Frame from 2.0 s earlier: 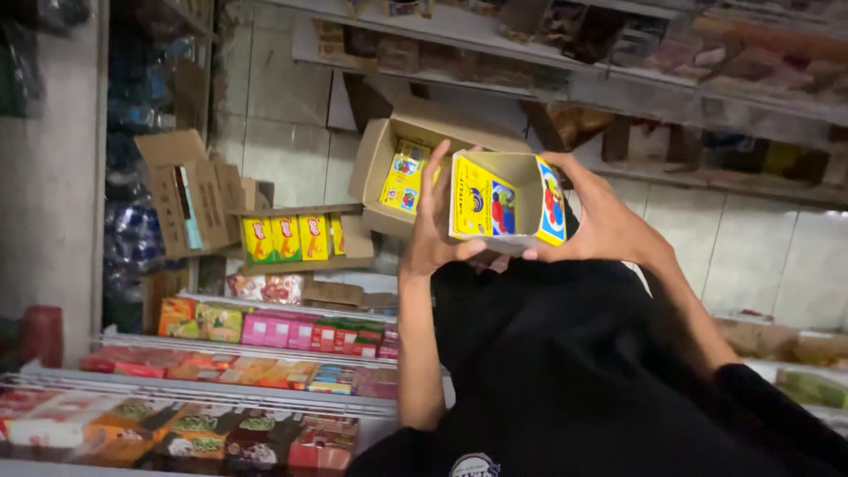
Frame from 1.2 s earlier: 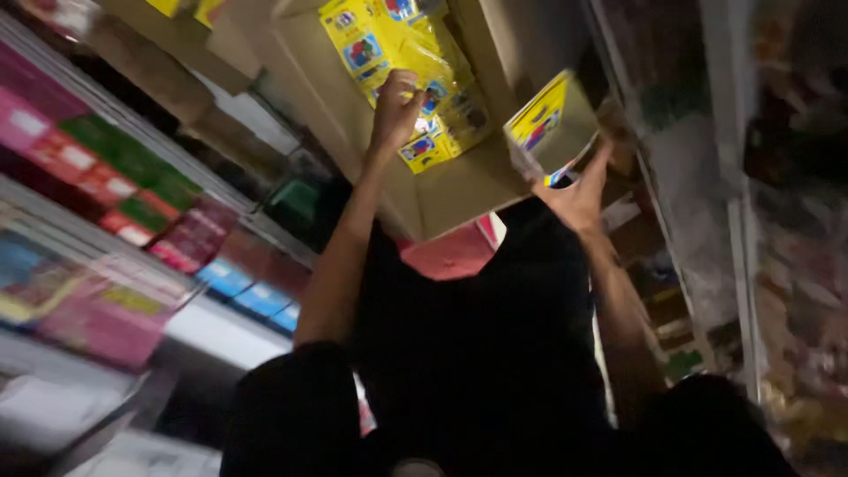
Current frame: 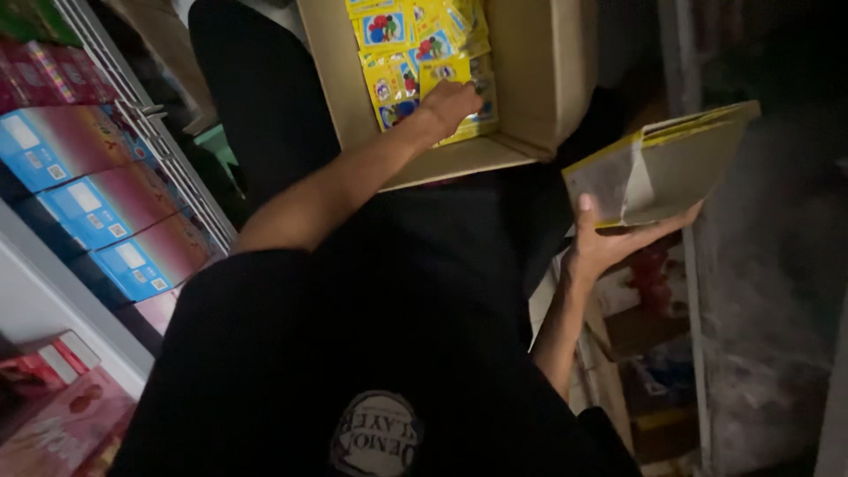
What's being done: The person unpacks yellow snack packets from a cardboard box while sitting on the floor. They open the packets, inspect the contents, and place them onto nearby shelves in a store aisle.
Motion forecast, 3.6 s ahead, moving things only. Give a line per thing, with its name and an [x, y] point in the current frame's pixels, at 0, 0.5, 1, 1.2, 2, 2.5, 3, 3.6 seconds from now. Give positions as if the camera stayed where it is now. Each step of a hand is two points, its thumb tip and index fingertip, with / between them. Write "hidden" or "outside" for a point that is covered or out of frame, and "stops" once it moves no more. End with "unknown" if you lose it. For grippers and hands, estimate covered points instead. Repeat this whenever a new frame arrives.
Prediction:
small yellow display box: [656, 170] [624, 190] [609, 180] [625, 184] [624, 282] [669, 339] [658, 352] [666, 269]
yellow snack packet: [448, 90] [443, 61] [453, 95] [470, 102] [496, 66] [505, 49] [597, 245] [648, 226]
left hand: [452, 109]/[466, 105] [416, 46]/[411, 11] [415, 159]/[417, 153] [434, 169]/[429, 163] [484, 89]/[481, 38] [513, 82]/[534, 38] [608, 323]/[681, 323] unknown
right hand: [587, 194]/[697, 199] [552, 224]/[678, 211] [548, 228]/[659, 193] [549, 229]/[677, 200] [564, 325]/[737, 279] [595, 386]/[796, 332] [585, 384]/[785, 362] [604, 300]/[784, 262]

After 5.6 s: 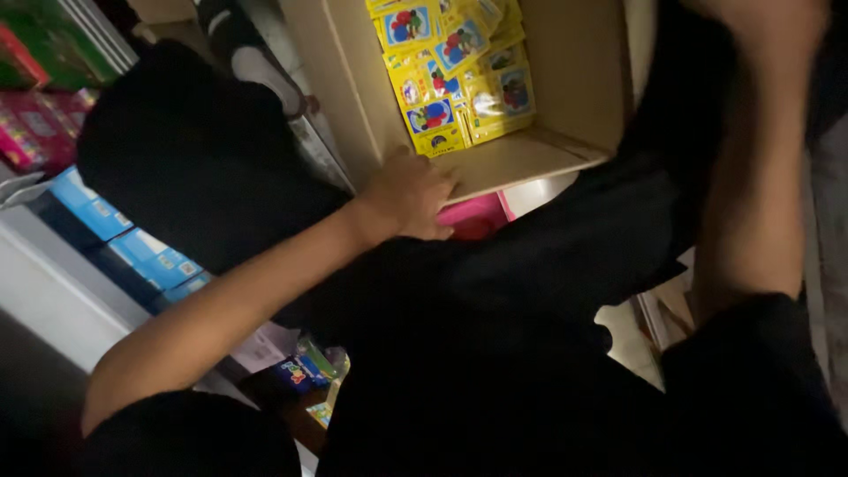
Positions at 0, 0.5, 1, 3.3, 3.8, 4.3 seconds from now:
large open cardboard box: [464, 80] [437, 94] stops
left hand: [445, 232]/[448, 180] [421, 99]/[413, 61] [423, 121]/[425, 101] outside outside outside

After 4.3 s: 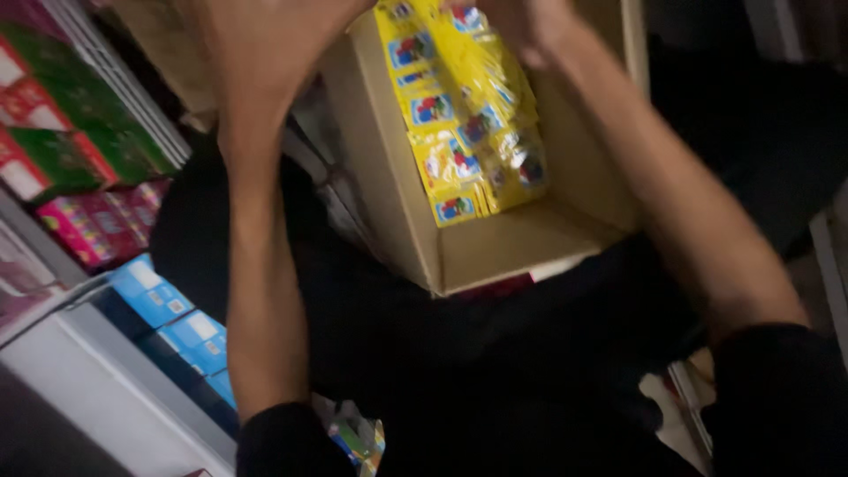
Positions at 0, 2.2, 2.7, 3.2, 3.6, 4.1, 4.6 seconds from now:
yellow snack packet: hidden hidden hidden [433, 19] outside outside outside
left hand: [380, 19]/outside [348, 6]/outside outside outside outside [371, 50]/outside outside
right hand: outside/[435, 9] outside [390, 95]/[377, 60] [417, 7]/[431, 4] outside outside unknown

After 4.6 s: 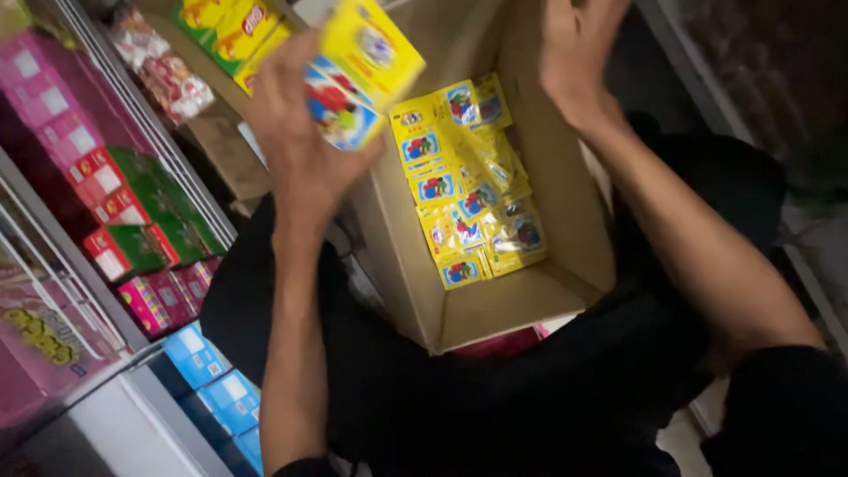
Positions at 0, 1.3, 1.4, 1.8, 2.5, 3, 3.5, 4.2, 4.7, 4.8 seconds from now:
small yellow display box: [355, 86] [375, 113] [375, 114] [414, 159] [303, 112] [373, 102] [336, 84] [411, 109] [419, 107] [412, 97]
yellow snack packet: [368, 56] [384, 88] [387, 89] hidden hidden hidden hidden hidden hidden hidden
yellow snack packet: hidden [476, 128] [506, 89] [447, 134] [313, 78] [383, 74] [354, 49] hidden hidden hidden
yellow snack packet: hidden hidden hidden hidden hidden hidden [482, 111] [448, 65] [437, 71] [436, 75]
left hand: [381, 132]/[322, 46] [396, 148]/[341, 70] [397, 155]/[343, 74] [432, 203]/[390, 103] [338, 135]/[248, 78] [396, 127]/[327, 52] [370, 118]/[298, 47] [428, 154]/[389, 64] stops

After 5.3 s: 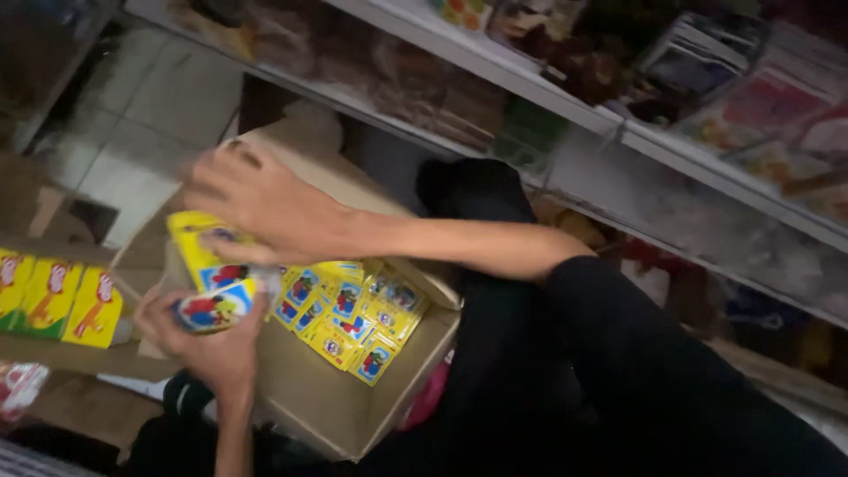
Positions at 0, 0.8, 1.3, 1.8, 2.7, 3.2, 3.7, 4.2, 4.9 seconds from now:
small yellow display box: [223, 281] [298, 270] [360, 213] [350, 223] [347, 251] [341, 268] [353, 201] [345, 205] [355, 217]
yellow snack packet: [209, 249] [283, 262] [351, 199] [340, 214] [337, 246] hidden hidden hidden hidden
yellow snack packet: hidden hidden hidden [372, 322] [225, 270] [303, 259] [335, 190] [329, 196] [341, 212]
left hand: [260, 288]/[192, 293] [287, 279]/[260, 254] [348, 305]/[335, 292] [378, 315]/[376, 312] [251, 286]/[246, 299] [347, 272]/[345, 274] [317, 237]/[312, 224] [328, 319]/[323, 315] [314, 293]/[300, 256]
right hand: [224, 277]/[211, 216] [320, 338]/[288, 225] [371, 241]/[362, 176] [363, 255]/[351, 189] [382, 293]/[359, 218] [375, 303]/[354, 236] [358, 235]/[364, 173] [360, 237]/[365, 198] [383, 257]/[374, 211]

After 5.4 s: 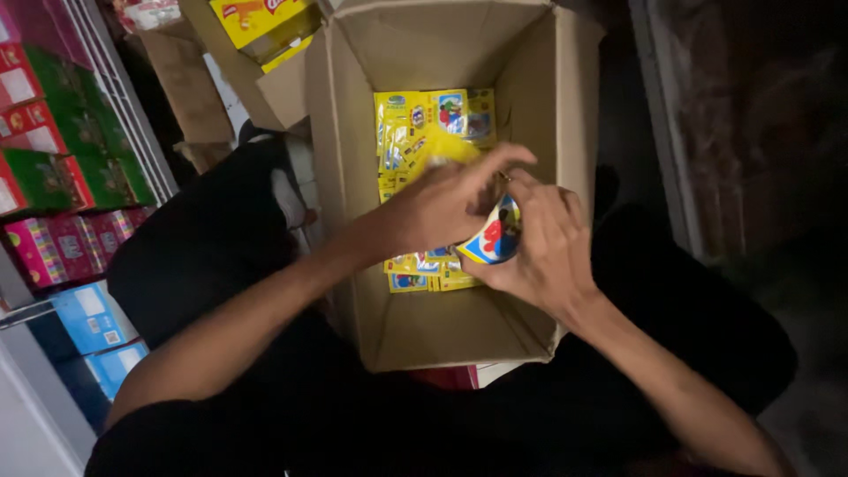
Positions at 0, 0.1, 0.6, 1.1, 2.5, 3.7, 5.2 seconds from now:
small yellow display box: [480, 212] [475, 209] [474, 211] [525, 148] [552, 158] [508, 215] [607, 163]
yellow snack packet: [448, 162] [453, 169] [450, 165] [518, 130] [541, 143] hidden hidden
yellow snack packet: hidden hidden hidden hidden [418, 228] [486, 186] [603, 139]
left hand: [483, 207]/[524, 156] [487, 220]/[538, 153] [481, 192]/[521, 147] [420, 147]/[416, 144] [410, 238]/[424, 203] [520, 193]/[566, 135] [406, 255]/[405, 246]
right hand: [467, 253]/[509, 180] [467, 251]/[508, 179] [464, 251]/[501, 177] [504, 196]/[570, 162] [528, 204]/[591, 169] [481, 258]/[530, 198] [572, 203]/[659, 186]

